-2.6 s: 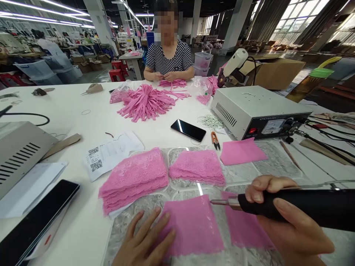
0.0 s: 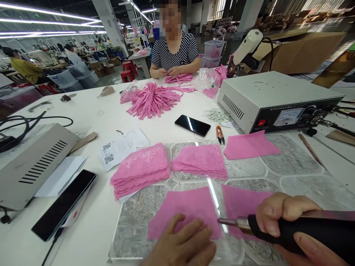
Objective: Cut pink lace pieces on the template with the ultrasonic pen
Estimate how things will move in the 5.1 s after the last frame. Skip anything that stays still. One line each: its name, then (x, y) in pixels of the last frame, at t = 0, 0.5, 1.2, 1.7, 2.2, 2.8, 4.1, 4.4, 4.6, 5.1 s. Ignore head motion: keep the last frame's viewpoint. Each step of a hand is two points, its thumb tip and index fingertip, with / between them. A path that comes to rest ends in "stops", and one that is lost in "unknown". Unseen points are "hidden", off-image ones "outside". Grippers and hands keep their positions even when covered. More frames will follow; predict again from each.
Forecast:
black ultrasonic cutting pen: (297, 231) (305, 230) (329, 202) (325, 202) (321, 202) (314, 197) hidden (311, 209) (323, 210) outside
left hand: (211, 259)/(212, 249) (219, 259)/(218, 248) (250, 255)/(238, 227) (258, 239)/(267, 229) (256, 240)/(265, 231) (261, 240)/(270, 231) (274, 262)/(273, 246) (269, 260)/(268, 243) (268, 257)/(267, 242) (239, 222)/(239, 202)
right hand: (294, 228)/(286, 221) (290, 223)/(286, 223) (300, 190)/(304, 187) unknown

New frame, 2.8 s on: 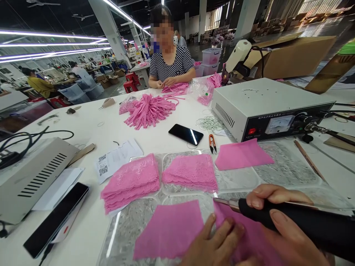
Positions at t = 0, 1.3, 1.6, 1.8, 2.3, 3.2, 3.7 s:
black ultrasonic cutting pen: (294, 219) hidden (291, 233) (301, 234) outside outside outside
left hand: (253, 263)/(261, 254) outside outside outside/(259, 265) (229, 241)/(229, 219) (229, 243)/(228, 218) (230, 246)/(228, 219)

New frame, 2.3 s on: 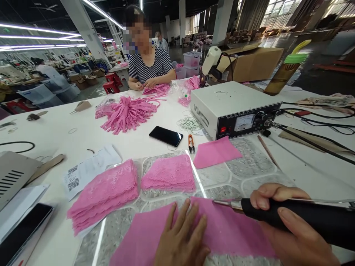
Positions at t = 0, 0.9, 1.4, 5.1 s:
black ultrasonic cutting pen: (294, 215) (316, 219) (315, 219) outside
right hand: (279, 205)/(282, 202) (308, 207)/(312, 203) (295, 206)/(295, 202) outside

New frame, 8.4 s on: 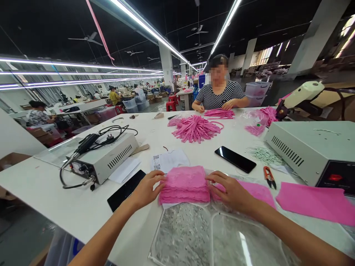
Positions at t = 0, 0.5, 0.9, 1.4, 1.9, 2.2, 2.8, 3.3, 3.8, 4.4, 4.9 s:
pink lace piece: hidden (237, 188) (237, 187) (243, 234) (245, 239) (237, 252) (236, 246) stops
pink lace piece: hidden hidden hidden hidden hidden hidden (241, 192) (241, 190) (246, 189) (241, 190) (255, 185)
left hand: (164, 184)/(168, 183) (227, 194)/(225, 187) (227, 188)/(224, 184) (225, 251)/(223, 242) (220, 250)/(222, 248) (207, 247)/(207, 256) (216, 204)/(213, 206) (224, 200)/(218, 193) (227, 197)/(223, 189) (227, 189)/(223, 182) (252, 189)/(240, 184)
right hand: (211, 184)/(206, 183) (248, 199)/(251, 208) (255, 192)/(257, 201) (281, 257)/(264, 257) (289, 264)/(265, 254) outside (226, 198)/(231, 200) (228, 195)/(232, 200) (228, 192)/(230, 195) (231, 190)/(231, 191) (243, 172)/(244, 172)

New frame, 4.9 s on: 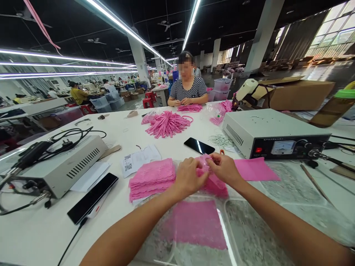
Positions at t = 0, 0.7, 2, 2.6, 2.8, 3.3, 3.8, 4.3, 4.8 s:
pink lace piece: (206, 167) (280, 217) (286, 218) stops
pink mesh lining piece: hidden hidden (254, 164) (264, 162) (265, 167) (284, 212) (287, 214) stops
left hand: (208, 171)/(200, 168) (243, 233)/(239, 232) (238, 174)/(234, 168) (245, 167)/(245, 166) (251, 179)/(248, 174) (243, 203)/(249, 197) (234, 176)/(230, 169) (236, 173)/(234, 168) (238, 173)/(235, 168)
right hand: (202, 159)/(204, 158) (294, 214)/(283, 205) (242, 172)/(242, 169) (243, 168)/(244, 166) (250, 168)/(251, 173) (295, 217)/(297, 233) (267, 188)/(260, 182) (239, 175)/(239, 172) (240, 173)/(240, 171)

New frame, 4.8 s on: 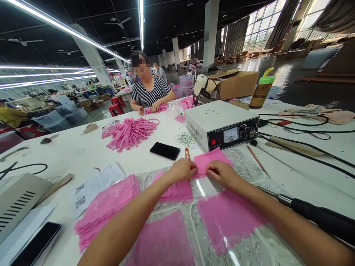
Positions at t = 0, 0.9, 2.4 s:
black ultrasonic cutting pen: (318, 216) (318, 216) outside
pink mesh lining piece: (211, 163) (165, 217) (175, 252)
left hand: (200, 172)/(198, 167) (149, 219)/(152, 226) (205, 233)/(219, 224)
right hand: (203, 171)/(204, 168) (195, 211)/(186, 216) (354, 251)/outside

